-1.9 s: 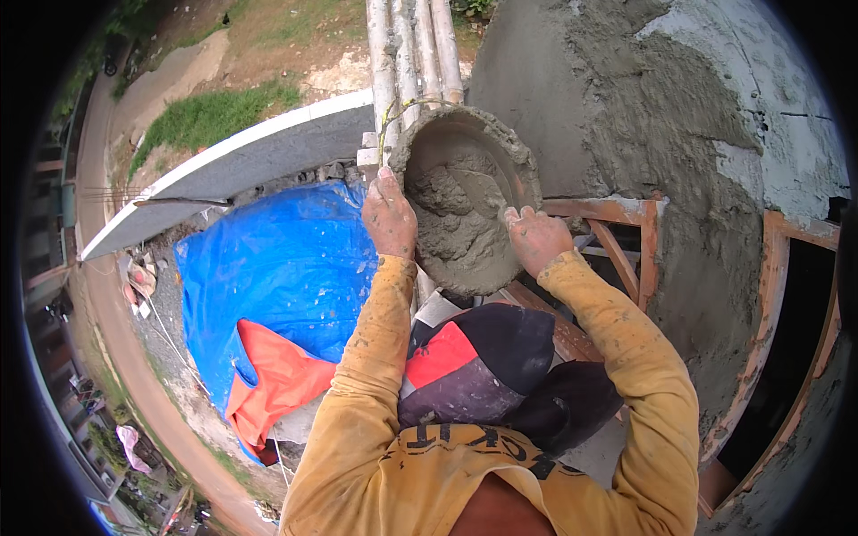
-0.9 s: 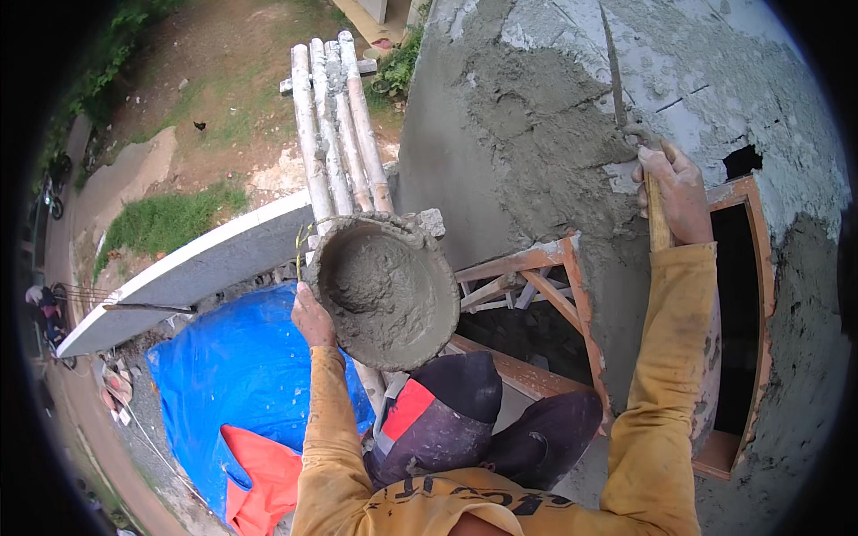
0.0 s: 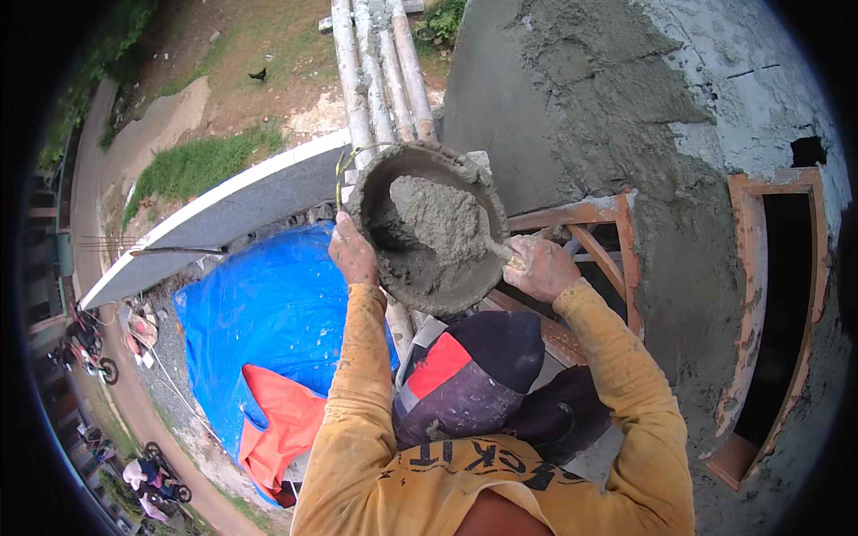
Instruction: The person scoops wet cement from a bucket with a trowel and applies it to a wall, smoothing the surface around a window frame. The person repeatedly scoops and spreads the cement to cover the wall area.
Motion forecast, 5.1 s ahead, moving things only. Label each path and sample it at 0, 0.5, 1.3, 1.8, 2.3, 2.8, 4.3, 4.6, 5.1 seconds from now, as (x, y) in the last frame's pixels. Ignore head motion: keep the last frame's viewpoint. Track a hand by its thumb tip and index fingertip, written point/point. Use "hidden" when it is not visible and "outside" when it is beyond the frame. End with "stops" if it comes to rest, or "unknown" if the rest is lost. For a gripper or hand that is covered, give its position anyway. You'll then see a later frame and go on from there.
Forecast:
cement-coated bucket: (426, 229) (434, 229) (443, 224) (417, 231) (423, 232) (433, 232) (423, 241) (427, 235) (430, 231)
pointed trowel with wooden handle: (466, 232) outside (446, 254) (550, 233) (591, 240) (449, 240) (466, 255) (562, 230) (513, 217)
left hand: (341, 213)/(357, 217) (346, 222)/(357, 226) (367, 207)/(375, 215) (330, 223)/(340, 226) (336, 222)/(346, 228) (357, 222)/(366, 231) (336, 234)/(347, 237) (337, 231)/(347, 233) (351, 224)/(360, 232)
right hand: (511, 269)/(512, 244) (634, 16)/(629, 25) (478, 283)/(485, 266) (630, 295)/(614, 269) (620, 300)/(631, 274) (485, 277)/(491, 261) (504, 298)/(510, 277) (595, 268)/(586, 264) (555, 251)/(561, 233)

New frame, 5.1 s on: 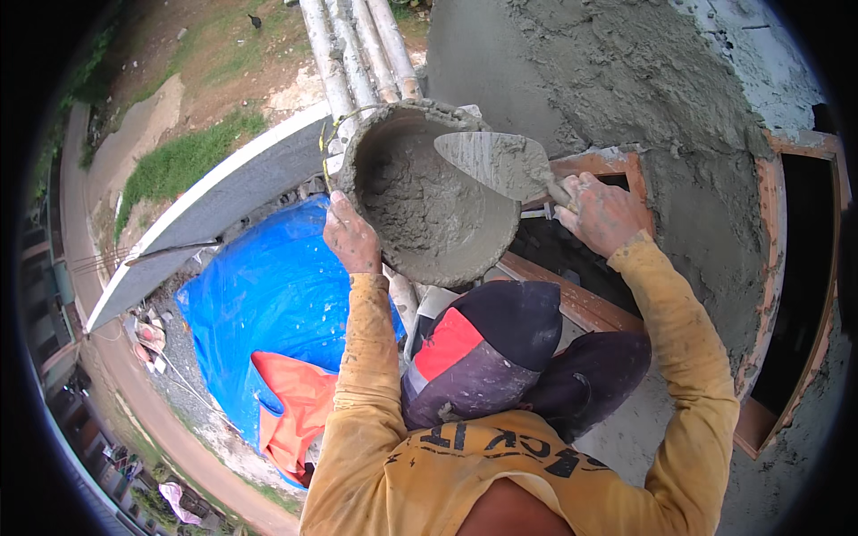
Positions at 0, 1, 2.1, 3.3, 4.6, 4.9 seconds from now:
pointed trowel with wooden handle: (519, 172) (668, 64) (401, 10) (445, 171) (464, 192) outside
left hand: (340, 195)/(351, 202) (331, 205)/(334, 207) (332, 201)/(345, 208) (329, 197)/(345, 206) (340, 191)/(354, 197) (333, 202)/(349, 209)
right hand: (568, 208)/(573, 187) (674, 99)/(666, 94) (471, 26)/(464, 34) (497, 212)/(502, 186) (512, 223)/(516, 200) (510, 26)/(503, 34)

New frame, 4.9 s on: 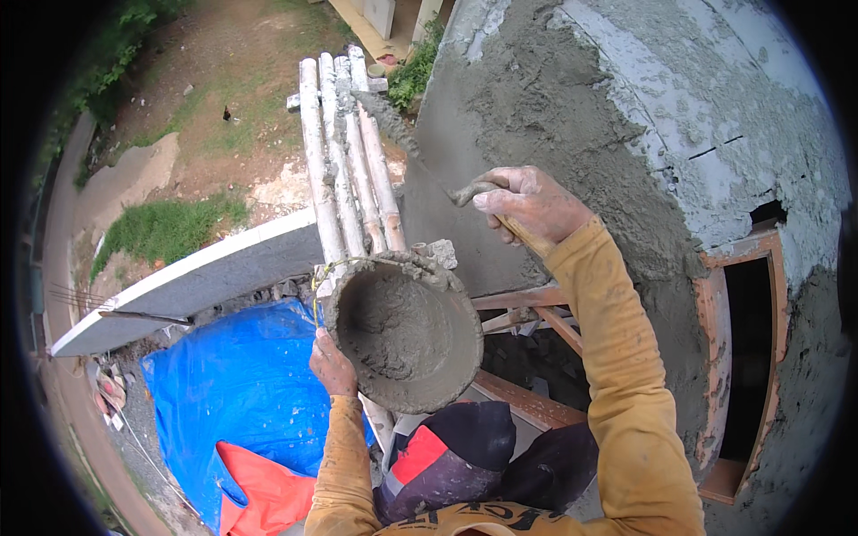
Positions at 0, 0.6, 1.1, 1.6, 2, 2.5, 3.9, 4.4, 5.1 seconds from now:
cement-coated bucket: (404, 332) (424, 325) (417, 329) (408, 328) (446, 323) (416, 325) (439, 334) (436, 332) (416, 331)
pointed trowel with wooden handle: (426, 163) (480, 307) (444, 346) (616, 148) (485, 311) (439, 338) (462, 320) (437, 350) (733, 171)
left hand: (325, 328)/(337, 334) (355, 322)/(354, 316) (338, 321)/(347, 325) (331, 320)/(339, 325) (386, 310)/(388, 317) (342, 318)/(351, 325) (381, 327)/(382, 331) (370, 332)/(372, 337) (334, 335)/(346, 340)
right hand: (490, 199)/(483, 200) (518, 327)/(523, 310) (489, 374)/(492, 353) (630, 180)/(623, 179) (510, 338)/(509, 328) (481, 374)/(485, 354) (494, 354)/(499, 340) (470, 384)/(474, 361) (737, 218)/(719, 205)

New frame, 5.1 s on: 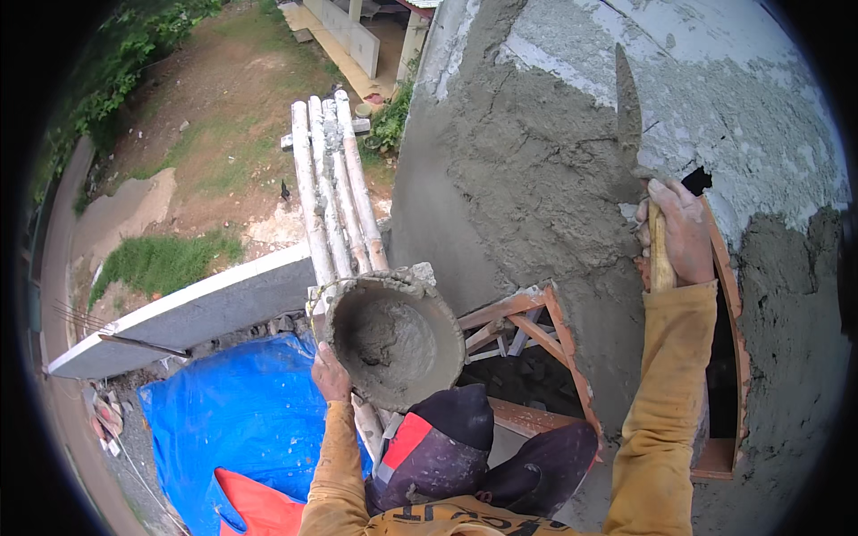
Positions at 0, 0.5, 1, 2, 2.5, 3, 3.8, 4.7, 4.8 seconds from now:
cement-coated bucket: (393, 340) (423, 332) (414, 336) (387, 342) (412, 336) (431, 335) (372, 348) (397, 346) (411, 346)
pointed trowel with wooden handle: (633, 150) (454, 319) (422, 354) (583, 184) (417, 321) (436, 352) (446, 351) (576, 433) (568, 441)
left hand: (321, 345)/(332, 352) (372, 330)/(375, 334) (355, 337)/(358, 339) (319, 348)/(330, 352) (360, 334)/(360, 336) (369, 338)/(372, 343) (311, 353)/(318, 352) (357, 364)/(342, 375) (377, 366)/(357, 377)
right hand: (642, 187)/(629, 183) (478, 344)/(478, 331) (451, 386)/(455, 370) (597, 226)/(588, 222) (436, 347)/(438, 340) (453, 373)/(454, 365) (524, 387)/(519, 360) (603, 475)/(607, 467) (594, 478)/(601, 467)

